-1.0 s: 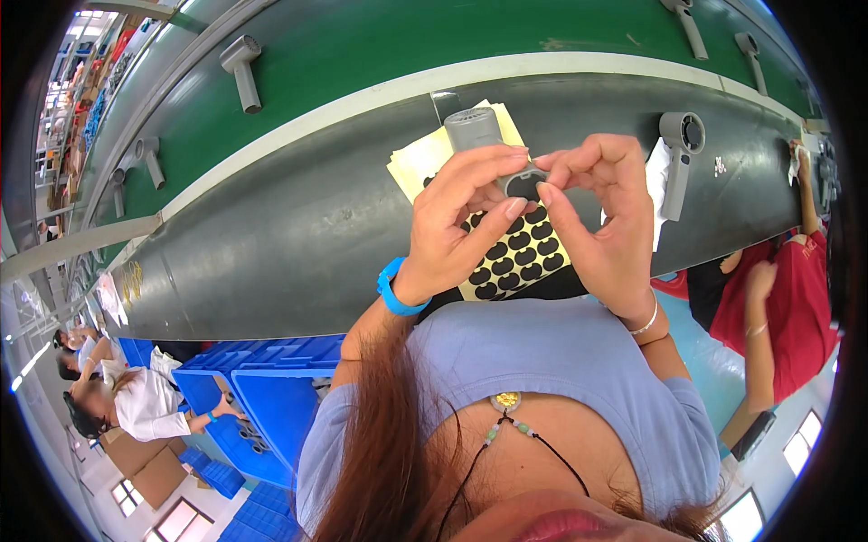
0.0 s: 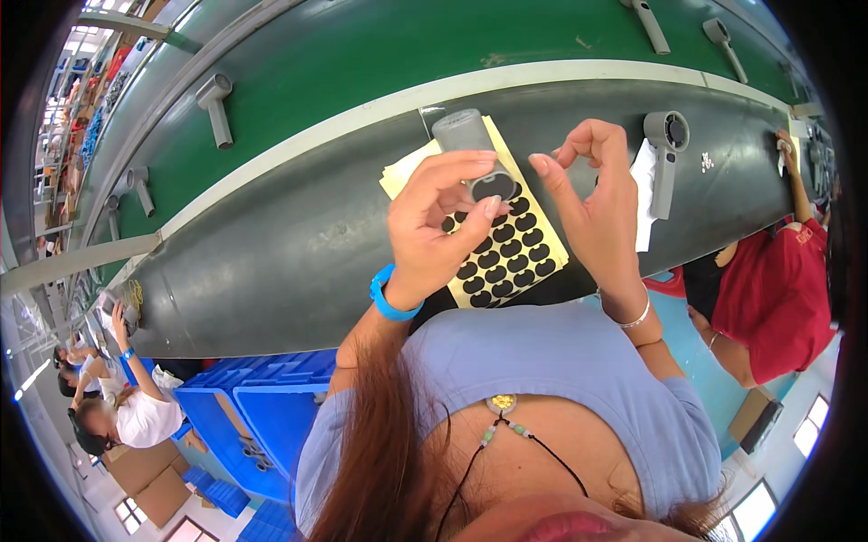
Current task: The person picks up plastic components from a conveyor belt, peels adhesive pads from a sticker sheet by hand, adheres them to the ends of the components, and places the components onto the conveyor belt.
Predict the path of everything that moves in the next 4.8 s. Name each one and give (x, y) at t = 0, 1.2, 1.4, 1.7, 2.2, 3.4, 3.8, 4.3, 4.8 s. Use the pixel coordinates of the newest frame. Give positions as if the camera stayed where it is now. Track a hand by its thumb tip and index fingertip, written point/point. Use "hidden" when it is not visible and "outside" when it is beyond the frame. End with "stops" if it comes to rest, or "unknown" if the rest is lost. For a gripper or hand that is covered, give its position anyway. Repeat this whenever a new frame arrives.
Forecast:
gray plastic fan housing: (472, 152) (411, 10) stops
gray plastic fan housing: (647, 20) (647, 20) (647, 20) (611, 10) (580, 58) (584, 106) (591, 99) (599, 97) (610, 97)
black adhesive pad: hidden hidden hidden (634, 23) hidden (547, 171) (549, 168) (552, 166) (556, 164)
left hand: (497, 204)/(488, 165) (470, 168)/(474, 141) (477, 167)/(479, 140) (486, 162)/(489, 137) (490, 146)/(495, 108) (542, 203)/(530, 142) (543, 194)/(534, 140) (545, 188)/(538, 139) (549, 184)/(543, 139)
right hand: (539, 165)/(571, 135) (500, 184)/(503, 180) (534, 127)/(538, 125) (625, 31)/(640, 27) (595, 84)/(633, 53) (567, 174)/(587, 121) (570, 168)/(592, 125) stops

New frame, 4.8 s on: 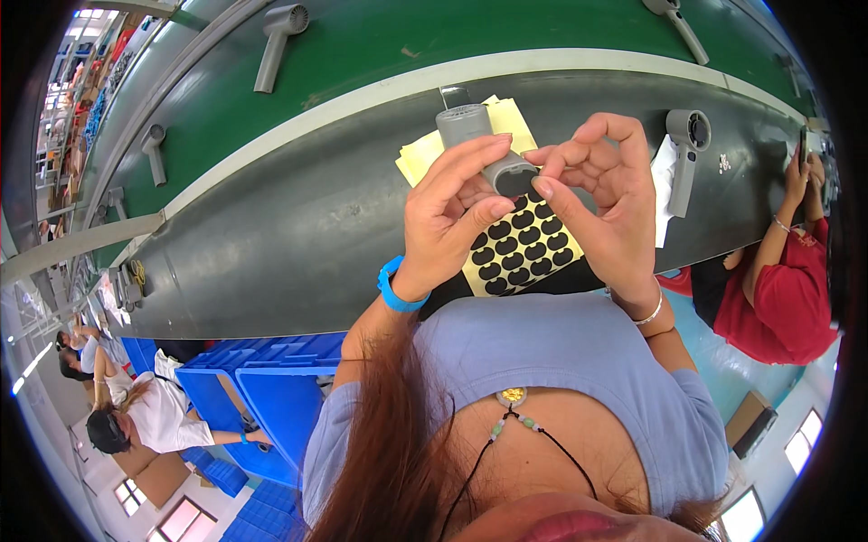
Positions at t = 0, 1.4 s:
gray plastic fan housing: (483, 145) (502, 140)
right hand: (542, 185)/(575, 133) (557, 179)/(593, 135)

